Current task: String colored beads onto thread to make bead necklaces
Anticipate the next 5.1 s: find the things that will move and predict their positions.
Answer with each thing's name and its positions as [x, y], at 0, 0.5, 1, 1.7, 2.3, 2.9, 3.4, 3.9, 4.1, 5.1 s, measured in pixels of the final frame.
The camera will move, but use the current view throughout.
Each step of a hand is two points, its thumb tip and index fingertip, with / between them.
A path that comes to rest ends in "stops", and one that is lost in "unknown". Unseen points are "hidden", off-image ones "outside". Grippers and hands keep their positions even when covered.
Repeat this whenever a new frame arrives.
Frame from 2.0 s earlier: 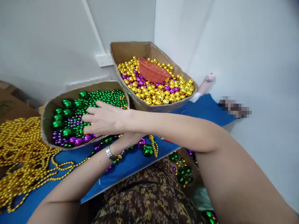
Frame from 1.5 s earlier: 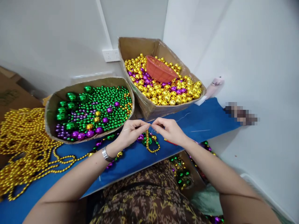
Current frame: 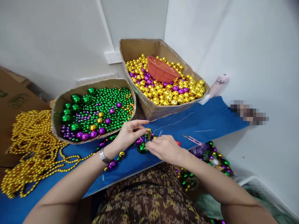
green, purple and gold bead necklace: [140, 144] [145, 143] [141, 142] [144, 140] [144, 139] [127, 126] [111, 113] [125, 129] [129, 137] [140, 147]
left hand: [147, 129]/[149, 122] [145, 133]/[155, 126] [135, 131]/[135, 134] [136, 125]/[135, 129] [139, 125]/[141, 129] [115, 52]/[112, 65] unknown
right hand: [148, 147]/[150, 149] [148, 138]/[145, 142] [151, 131]/[152, 135] [163, 116]/[162, 122] [151, 129]/[149, 127] [140, 73]/[150, 81] [102, 13]/[155, 48] [132, 68]/[153, 78] [138, 96]/[149, 101] [149, 136]/[146, 129]

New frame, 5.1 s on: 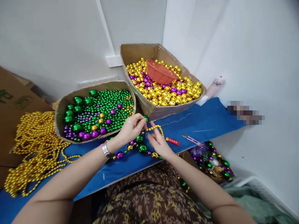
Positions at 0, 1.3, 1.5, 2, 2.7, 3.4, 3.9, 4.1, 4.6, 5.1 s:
green, purple and gold bead necklace: [140, 144] [134, 142] [138, 144] [137, 144] [138, 144] [136, 143] stops
left hand: [147, 120]/[145, 125] [134, 128]/[134, 132] [138, 136]/[138, 139] [135, 136]/[135, 138] [134, 137]/[135, 140] [133, 133]/[134, 132] [130, 134]/[131, 135] [129, 134]/[132, 137] [133, 136]/[133, 131] [129, 134]/[130, 138]
right hand: [148, 134]/[146, 128] [143, 139]/[140, 138] [140, 133]/[137, 133] [161, 123]/[162, 120] [145, 125]/[145, 129] [137, 129]/[138, 133] [134, 129]/[135, 131] [136, 131]/[135, 133] [135, 131]/[137, 135] [138, 129]/[138, 133]

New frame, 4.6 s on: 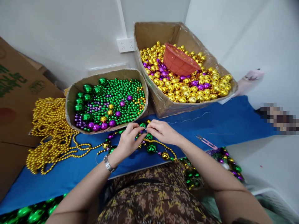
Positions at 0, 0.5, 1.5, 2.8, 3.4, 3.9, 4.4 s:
left hand: [144, 134]/[145, 129] [140, 133]/[140, 136] [124, 126]/[135, 129] [136, 125]/[138, 128] [136, 127]/[138, 131] [130, 129]/[130, 135] [135, 134]/[133, 141]
right hand: [147, 129]/[148, 133] [150, 128]/[150, 131] [158, 124]/[157, 128] [146, 133]/[141, 130] [141, 131]/[139, 133] [161, 118]/[161, 122] [157, 118]/[161, 123]

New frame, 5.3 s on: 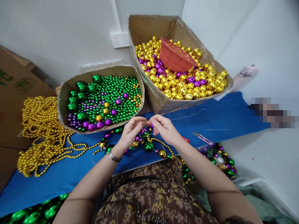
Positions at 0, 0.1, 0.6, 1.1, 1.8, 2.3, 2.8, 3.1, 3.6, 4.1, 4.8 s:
pink thread snips: [203, 138] [203, 138] [203, 138] [203, 138] [202, 135] [202, 134] [158, 130] [155, 130] [165, 126] [192, 131] [192, 131]
red lighter: [186, 140] [186, 140] [186, 140] [186, 140] [186, 140] [186, 140] hidden hidden hidden [180, 136] [158, 123]
left hand: [141, 123]/[145, 120] [141, 124]/[145, 119] [141, 119]/[140, 115] [140, 124]/[141, 119] [151, 139]/[156, 134] [150, 133]/[154, 127] [150, 134]/[155, 123] [150, 134]/[156, 124] [150, 133]/[154, 121] [146, 130]/[145, 113] [149, 133]/[149, 116]
right hand: [151, 119]/[149, 124] [151, 118]/[150, 123] [148, 123]/[147, 119] [154, 115]/[150, 122] [176, 106]/[173, 111] [201, 134]/[198, 133] [159, 132]/[156, 133] [157, 132]/[155, 134] [167, 127]/[164, 126] [180, 138]/[179, 133] [151, 124]/[156, 127]

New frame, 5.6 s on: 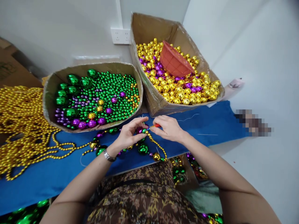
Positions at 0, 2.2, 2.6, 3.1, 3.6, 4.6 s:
green, purple and gold bead necklace: [139, 144] outside outside hidden hidden hidden
red lighter: [156, 125] [174, 138] stops
white thread offcut: hidden hidden [154, 134] [147, 129] [151, 146] [141, 148]
right hand: [151, 127]/[155, 127] outside [214, 155]/[209, 149] [149, 128]/[147, 131] [180, 145]/[178, 148] [143, 132]/[144, 131]

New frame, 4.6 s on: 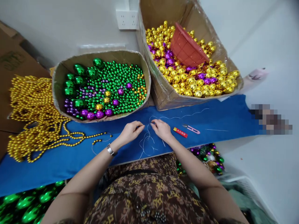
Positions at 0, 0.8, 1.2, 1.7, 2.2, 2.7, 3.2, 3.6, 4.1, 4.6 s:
long white thread: [177, 117] [179, 118] [183, 117] [166, 117] [171, 118] stops
left hand: [144, 126]/[143, 129] [156, 127]/[154, 131] [165, 127]/[168, 123] [140, 119]/[139, 123] [162, 137]/[165, 137] [133, 125]/[133, 128] [131, 140]/[132, 142] [129, 162]/[132, 164] [128, 172]/[132, 172] [122, 132]/[124, 133]
right hand: [149, 125]/[150, 123] [160, 128]/[161, 131] [166, 128]/[163, 126] [208, 135]/[208, 138] [163, 137]/[162, 137] [151, 138]/[153, 136] [183, 151]/[185, 155] [141, 145]/[139, 145] [114, 157]/[115, 154] [138, 138]/[138, 138]

